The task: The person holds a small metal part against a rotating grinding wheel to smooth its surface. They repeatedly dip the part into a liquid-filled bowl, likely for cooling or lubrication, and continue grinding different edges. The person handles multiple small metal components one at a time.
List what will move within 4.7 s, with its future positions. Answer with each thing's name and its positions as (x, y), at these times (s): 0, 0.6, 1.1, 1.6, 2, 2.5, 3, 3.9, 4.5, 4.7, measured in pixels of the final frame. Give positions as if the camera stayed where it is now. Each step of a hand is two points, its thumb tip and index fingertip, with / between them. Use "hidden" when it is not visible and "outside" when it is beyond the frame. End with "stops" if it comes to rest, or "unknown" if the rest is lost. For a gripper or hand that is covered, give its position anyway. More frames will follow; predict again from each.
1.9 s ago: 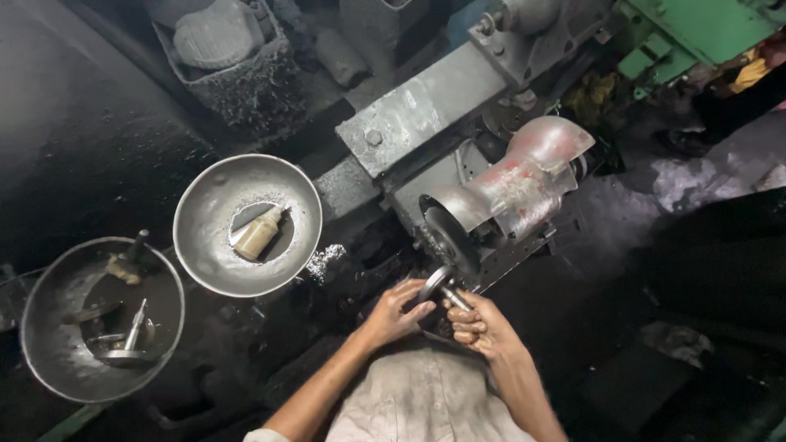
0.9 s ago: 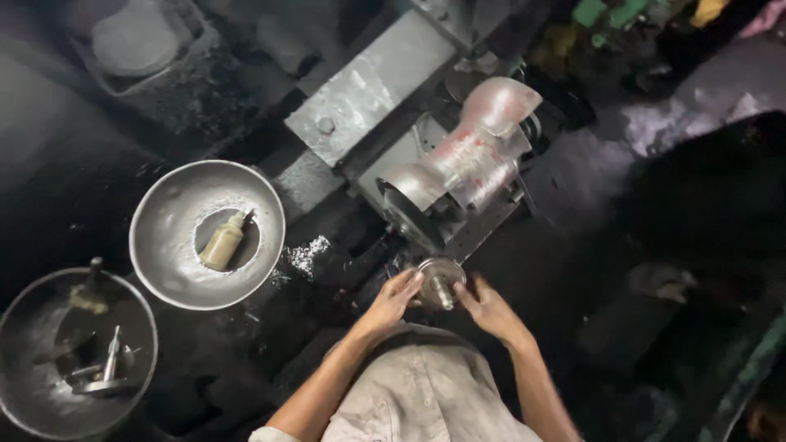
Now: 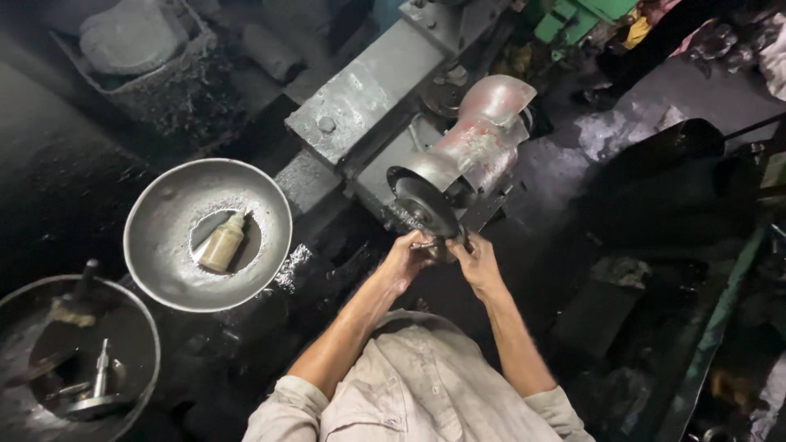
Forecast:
metal disc with shaft: (440, 249) (440, 256) (440, 244) (438, 252) (437, 248) (440, 246) (450, 250) (461, 250) (452, 248) (454, 246)
left hand: (425, 238)/(433, 239) (429, 251)/(436, 243) (429, 233)/(434, 233) (429, 242)/(433, 242) (431, 242)/(436, 241) (433, 243)/(442, 242) (437, 248)/(447, 250) (448, 259)/(454, 251) (442, 248)/(450, 247) (447, 245)/(450, 245)
right hand: (449, 244)/(447, 237) (449, 255)/(447, 244) (453, 237)/(450, 228) (448, 244)/(445, 238) (449, 243)/(447, 237) (449, 243)/(447, 246) (457, 253)/(452, 245) (466, 250)/(465, 237) stops

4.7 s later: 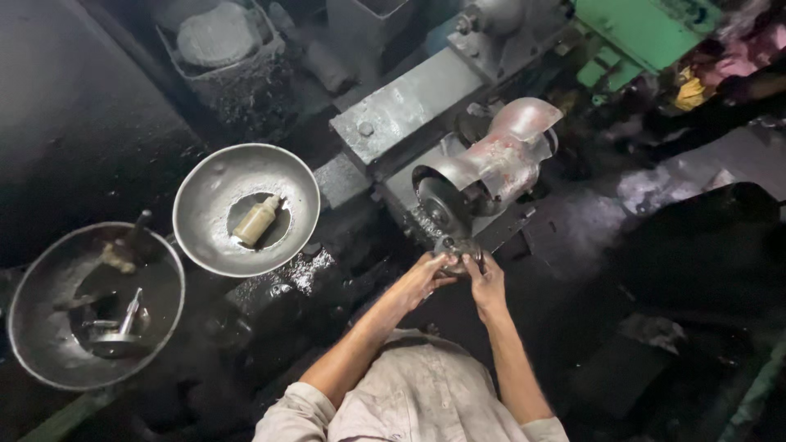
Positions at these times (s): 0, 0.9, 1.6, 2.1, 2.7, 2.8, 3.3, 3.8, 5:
metal disc with shaft: (457, 257) (441, 250) (444, 248) (446, 252) (446, 267) (453, 276) (448, 254) (448, 256) (440, 251)
left hand: (450, 255)/(454, 256) (429, 247)/(446, 253) (431, 234)/(445, 245) (433, 235)/(451, 250) (445, 279)/(451, 270) (447, 277)/(456, 273) (433, 241)/(454, 248) (433, 244)/(452, 248) (424, 236)/(445, 241)
right hand: (465, 257)/(463, 249) (453, 256)/(453, 257) (455, 257)/(454, 249) (456, 255)/(454, 246) (460, 278)/(461, 260) (459, 277)/(462, 261) (459, 262)/(464, 238) (458, 262)/(463, 239) (450, 249)/(456, 227)

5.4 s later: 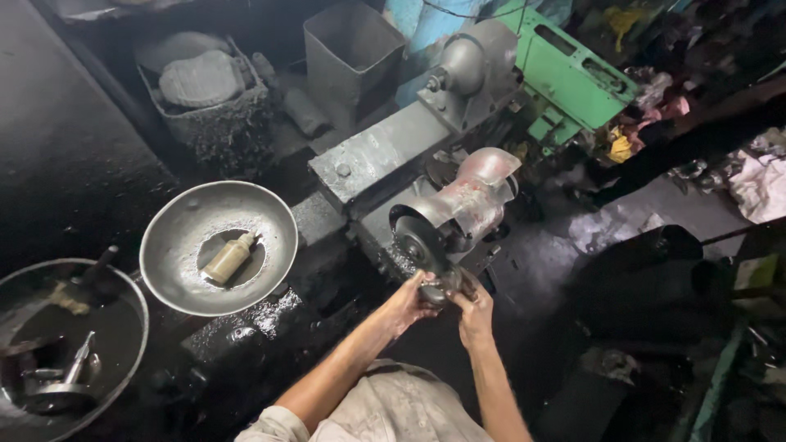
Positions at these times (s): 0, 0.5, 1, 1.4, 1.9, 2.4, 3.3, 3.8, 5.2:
metal disc with shaft: (440, 290) (420, 291) (442, 290) (432, 287) (440, 300) (440, 288) (431, 285) (430, 280) (451, 290)
left hand: (424, 274)/(438, 284) (420, 294)/(424, 297) (436, 288)/(443, 284) (427, 285)/(439, 287) (433, 293)/(437, 294) (428, 286)/(437, 284) (421, 271)/(434, 278) (415, 263)/(432, 272) (436, 275)/(456, 287)
right hand: (450, 296)/(453, 274) (435, 300)/(438, 282) (453, 291)/(452, 280) (445, 286)/(443, 276) (451, 294)/(450, 286) (449, 292)/(447, 281) (440, 287)/(442, 279) (441, 281)/(442, 272) (456, 299)/(456, 280)

